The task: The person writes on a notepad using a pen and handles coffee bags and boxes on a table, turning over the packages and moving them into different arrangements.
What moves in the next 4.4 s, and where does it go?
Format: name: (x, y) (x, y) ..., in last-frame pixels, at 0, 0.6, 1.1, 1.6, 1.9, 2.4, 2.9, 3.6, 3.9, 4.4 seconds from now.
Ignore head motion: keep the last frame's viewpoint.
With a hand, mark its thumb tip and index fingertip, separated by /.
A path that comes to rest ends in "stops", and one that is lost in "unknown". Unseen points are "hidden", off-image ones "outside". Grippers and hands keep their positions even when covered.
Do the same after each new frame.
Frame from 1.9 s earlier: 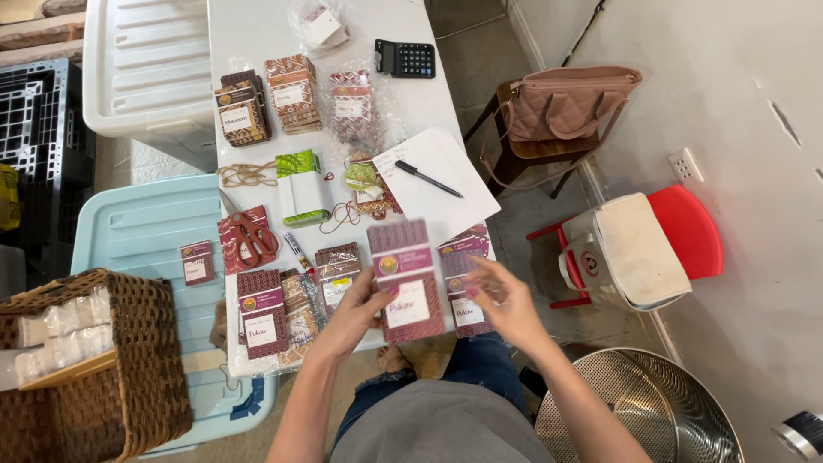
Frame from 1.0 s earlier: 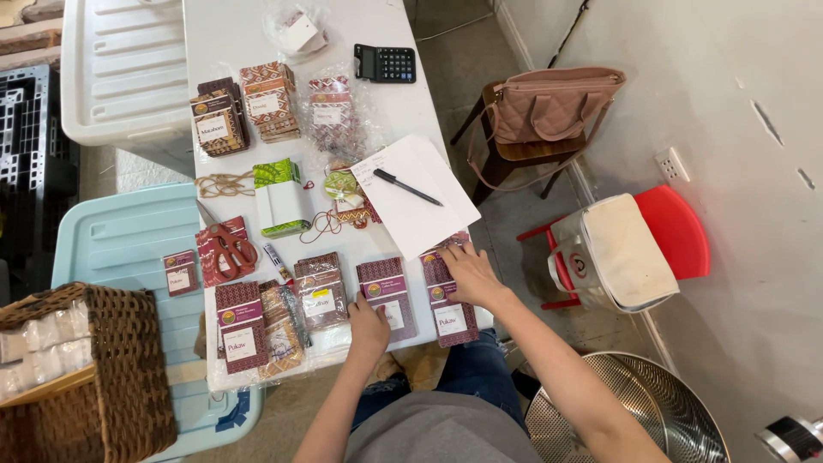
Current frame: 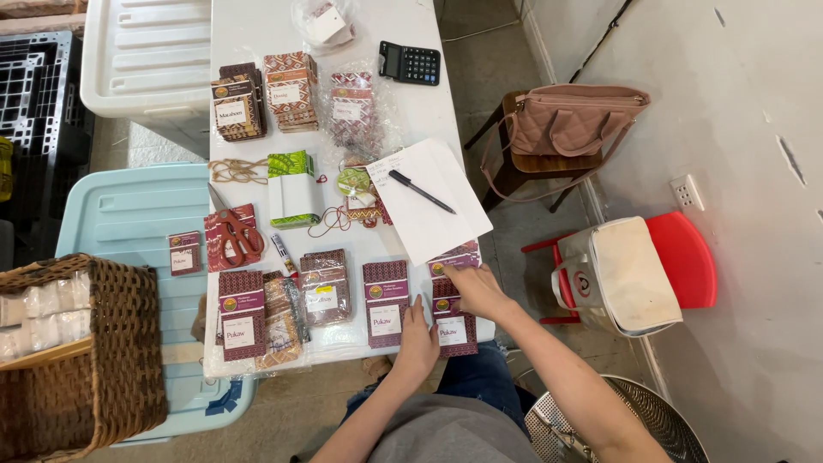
maroon Pukaw label stack: (453, 318) (420, 325) (310, 322) (358, 328) (370, 313) (348, 303) (303, 309) stops
maroon Pukaw label stack: (242, 315) (242, 315) (242, 315) (242, 315) (242, 315) (242, 315) (242, 315) (231, 308) (253, 312) (324, 311)
left hand: (432, 327)/(417, 294) (412, 334)/(419, 319) (336, 313)/(347, 298) (362, 330)/(361, 318) (376, 322)/(369, 304) (377, 340)/(363, 297) (272, 335)/(270, 333) (254, 330)/(203, 321) (268, 341)/(226, 325) (305, 327)/(310, 333)
right hand: (457, 312)/(446, 275) (436, 319)/(441, 310) (350, 305)/(354, 308) (389, 325)/(387, 311) (401, 312)/(404, 297) (387, 316)/(402, 282) (375, 314)/(377, 287) (336, 323)/(333, 303) (302, 335)/(311, 321) (323, 310)/(321, 305)

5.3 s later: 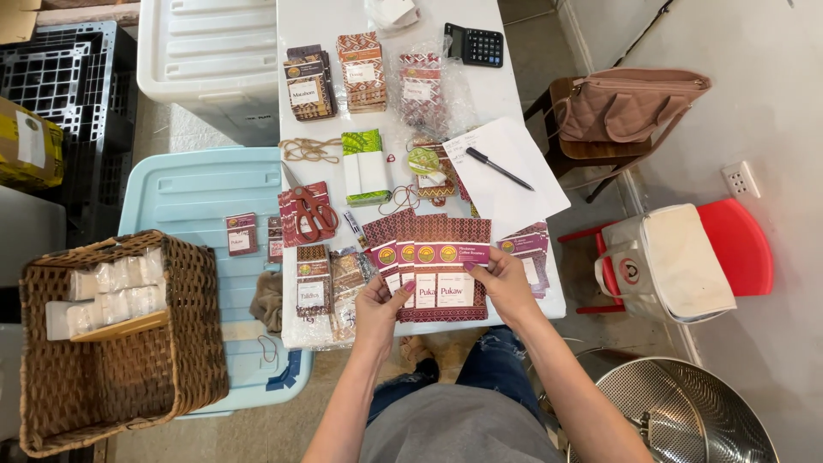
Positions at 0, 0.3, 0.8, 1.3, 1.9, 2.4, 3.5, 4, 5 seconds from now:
maroon Pukaw label stack: (435, 268) (435, 255) (434, 239) (439, 244) (466, 316) (461, 283) (469, 250) stops
black pen: (499, 168) (499, 168) (499, 168) (499, 168) (499, 168) (499, 168) (545, 129) (522, 132) (522, 145)
left hand: (419, 276)/(407, 271) (420, 268)/(407, 261) (418, 252)/(403, 244) (400, 256)/(405, 256) (450, 324)/(443, 305) (445, 297)/(438, 278) (479, 223)/(473, 213) (497, 186)/(485, 166) (499, 196)/(494, 168)
right hand: (456, 265)/(456, 245) (458, 255)/(458, 236) (460, 237)/(460, 214) (460, 246)/(460, 223) (469, 310)/(468, 287) (464, 277)/(475, 257) (527, 106)/(515, 132) (482, 125)/(496, 146) (483, 140)/(502, 157)

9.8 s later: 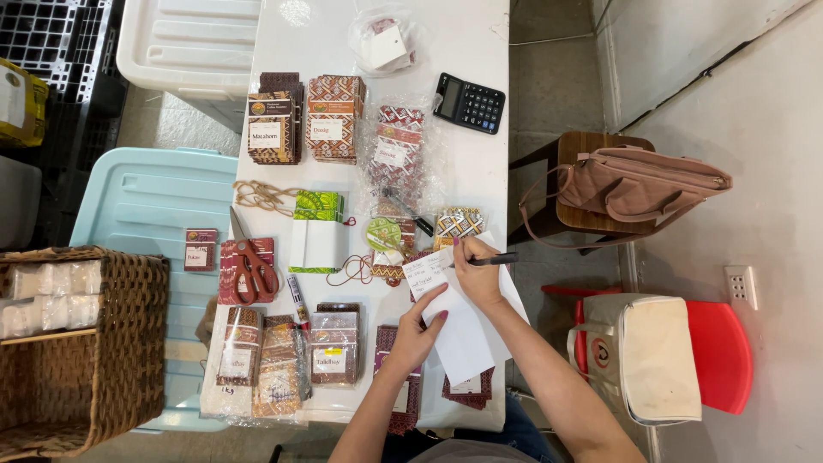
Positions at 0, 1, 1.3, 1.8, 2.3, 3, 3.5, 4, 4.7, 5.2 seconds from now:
white note paper: (465, 313) (465, 317) (478, 331) (474, 455) outside outside outside stops
black pen: (486, 261) (505, 248) (552, 284) (541, 388) (524, 357) (530, 297) (504, 301) (496, 294) (442, 335) (401, 401)
thick maroon Pukaw label stack: hidden hidden (458, 277) (458, 277) (458, 277) (459, 279) (430, 352) (425, 347) (383, 391) (384, 438)
left hand: (443, 313)/(446, 283) (442, 316)/(447, 282) (447, 339)/(456, 308) (437, 414)/(447, 410) (383, 404)/(391, 395) (340, 378)/(339, 375) (339, 375)/(332, 371) (338, 375)/(331, 370) (328, 400)/(409, 390) (381, 439)/(414, 421)
right hand: (459, 239)/(470, 266) (473, 227)/(478, 256) (556, 254)/(530, 263) (517, 358)/(511, 366) (512, 326)/(517, 334) (502, 279)/(521, 288) (449, 302)/(485, 292) (443, 296)/(479, 287) (402, 346)/(422, 341) (387, 400)/(389, 401)

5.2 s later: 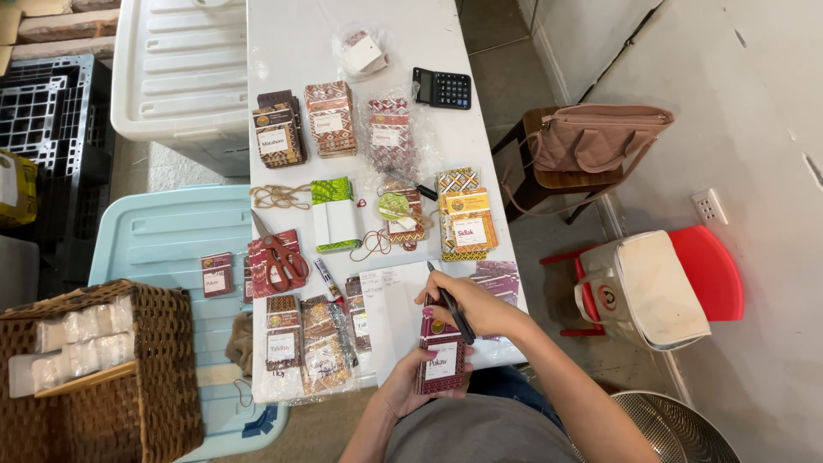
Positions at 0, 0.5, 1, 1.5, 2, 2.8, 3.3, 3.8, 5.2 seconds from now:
black pen: (450, 304) (462, 313) (457, 323) (475, 322) (489, 319) (486, 318) (520, 293) (488, 286) (523, 279)
thick maroon Pukaw label stack: (441, 350) (407, 320) (408, 324) (410, 328) (415, 329) (416, 329) (398, 305) (410, 295) (385, 293)
left hand: (439, 352)/(462, 339) (421, 337)/(405, 327) (427, 344)/(412, 323) (403, 336)/(400, 329) (411, 345)/(401, 334) (430, 344)/(413, 323) (400, 316)/(388, 309) (407, 309)/(393, 291) (400, 304)/(384, 288)
right hand: (438, 308)/(441, 304) (426, 304)/(434, 303) (425, 320)/(434, 321) (436, 316)/(442, 319) (453, 316)/(455, 310) (444, 317)/(447, 313) (467, 283)/(472, 269) (463, 272)/(458, 274) (471, 261)/(475, 257)

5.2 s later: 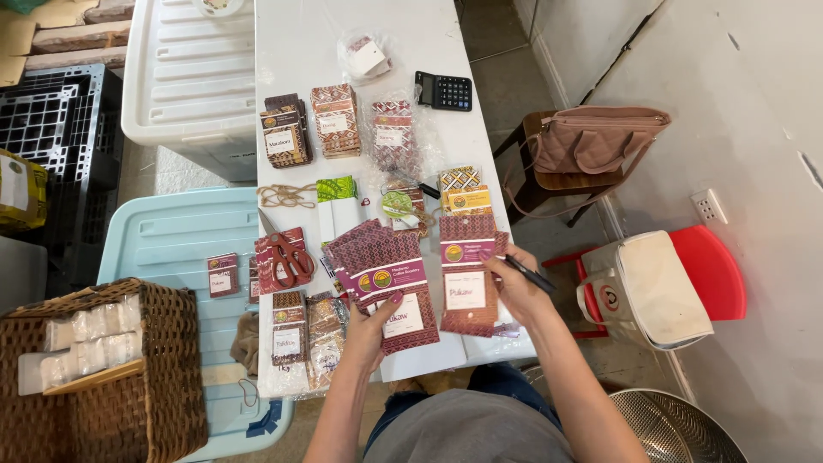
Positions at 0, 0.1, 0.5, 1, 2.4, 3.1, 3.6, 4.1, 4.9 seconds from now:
black pen: (523, 269) (523, 272) (486, 294) (474, 298) (489, 281) (485, 287) (485, 299) stops
thick maroon Pukaw label stack: (390, 286) (388, 287) (418, 289) (413, 288) (410, 289) (410, 285) (416, 290) stops
left hand: (404, 296)/(388, 281) (402, 297)/(383, 279) (429, 303)/(416, 284) (434, 298)/(408, 277) (414, 303)/(400, 289) (418, 310)/(407, 296) (409, 300)/(404, 299) (409, 307)/(407, 291) (399, 304)/(403, 303)
right hand: (472, 252)/(477, 248) (475, 247)/(475, 244) (444, 272)/(447, 263) (438, 270)/(451, 284) (463, 266)/(458, 256) (455, 269)/(469, 281) (440, 279)/(437, 271) (444, 280)/(436, 275) (443, 276)/(433, 280)

